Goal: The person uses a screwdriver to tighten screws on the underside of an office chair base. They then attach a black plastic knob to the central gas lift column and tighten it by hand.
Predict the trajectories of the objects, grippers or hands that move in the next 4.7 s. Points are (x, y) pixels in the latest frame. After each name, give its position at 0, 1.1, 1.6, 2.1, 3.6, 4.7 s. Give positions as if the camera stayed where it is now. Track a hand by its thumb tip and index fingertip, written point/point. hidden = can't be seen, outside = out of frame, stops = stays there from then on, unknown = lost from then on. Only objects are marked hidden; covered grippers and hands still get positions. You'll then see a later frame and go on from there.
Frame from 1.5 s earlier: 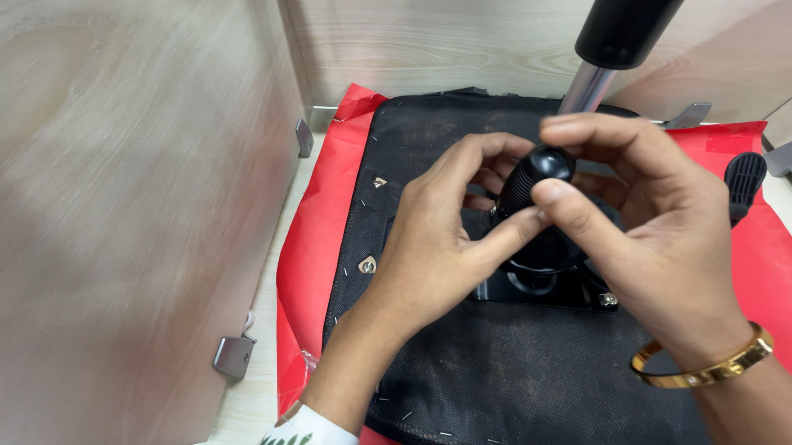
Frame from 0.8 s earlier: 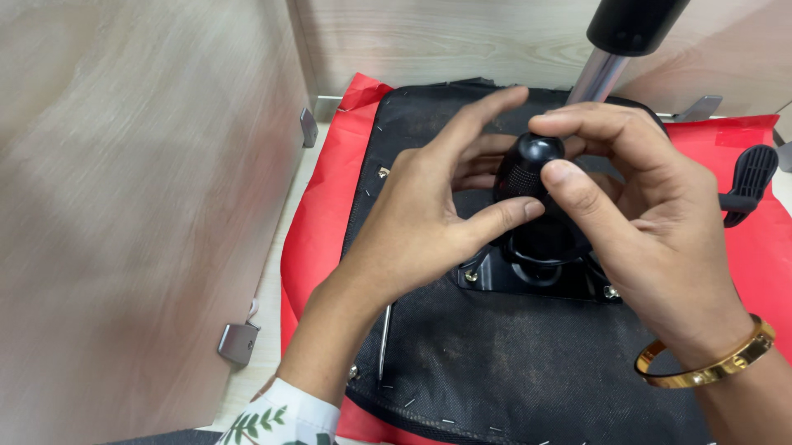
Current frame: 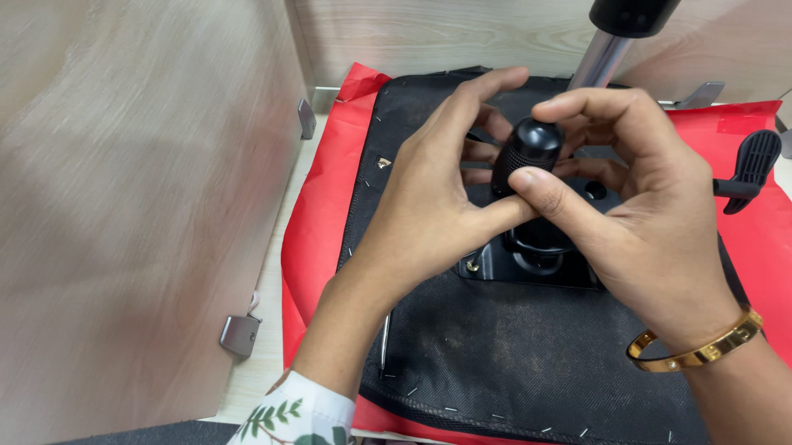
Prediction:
screwdriver with black ribbed handle: (522, 161) (531, 162) (539, 167) (535, 158) (548, 168) (548, 166)
left hand: (542, 200)/(521, 72) (540, 194)/(526, 133) (538, 191)/(537, 126) (535, 188)/(536, 114) (549, 209)/(537, 123) (557, 207)/(537, 117)
right hand: (516, 176)/(538, 107) (560, 168)/(570, 114) (560, 173)/(561, 112) (561, 172)/(569, 104) (558, 178)/(564, 114) (577, 170)/(568, 116)

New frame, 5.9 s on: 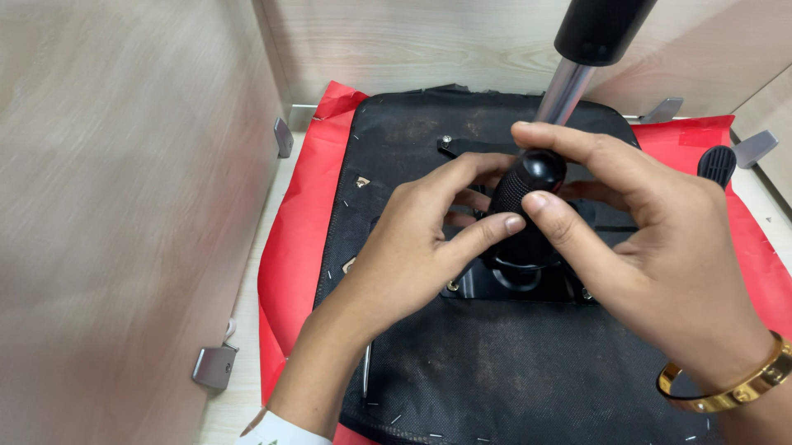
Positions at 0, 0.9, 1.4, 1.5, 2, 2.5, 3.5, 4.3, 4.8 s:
left hand: (525, 223)/(516, 160) (546, 236)/(530, 180) (551, 238)/(533, 174) (548, 234)/(530, 173) (551, 237)/(532, 168) (531, 239)/(515, 193) (509, 227)/(493, 185) (536, 225)/(518, 166) (517, 218)/(509, 165)
right hand: (534, 204)/(527, 134) (504, 204)/(533, 142) (512, 194)/(526, 144) (515, 191)/(527, 143) (508, 197)/(523, 144) (504, 195)/(523, 139) (538, 196)/(516, 127) (542, 186)/(523, 136) (531, 201)/(519, 140)

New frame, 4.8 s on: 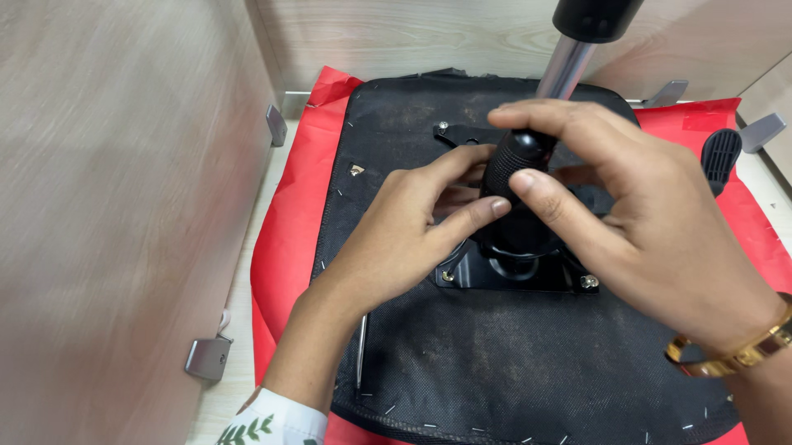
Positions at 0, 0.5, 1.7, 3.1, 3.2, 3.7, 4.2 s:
screwdriver with black ribbed handle: (512, 169) (526, 161) (509, 174) (499, 174) (501, 172) (497, 176) (491, 182)
left hand: (506, 206)/(499, 151) (496, 203)/(501, 161) (522, 201)/(506, 137) (517, 207)/(488, 102) (519, 212)/(491, 107) (504, 215)/(486, 107) (499, 214)/(491, 148)
right hand: (521, 187)/(508, 123) (505, 162)/(530, 106) (526, 157)/(528, 119) (495, 183)/(501, 122) (492, 180)/(504, 125) (496, 181)/(498, 124) (505, 188)/(489, 131)

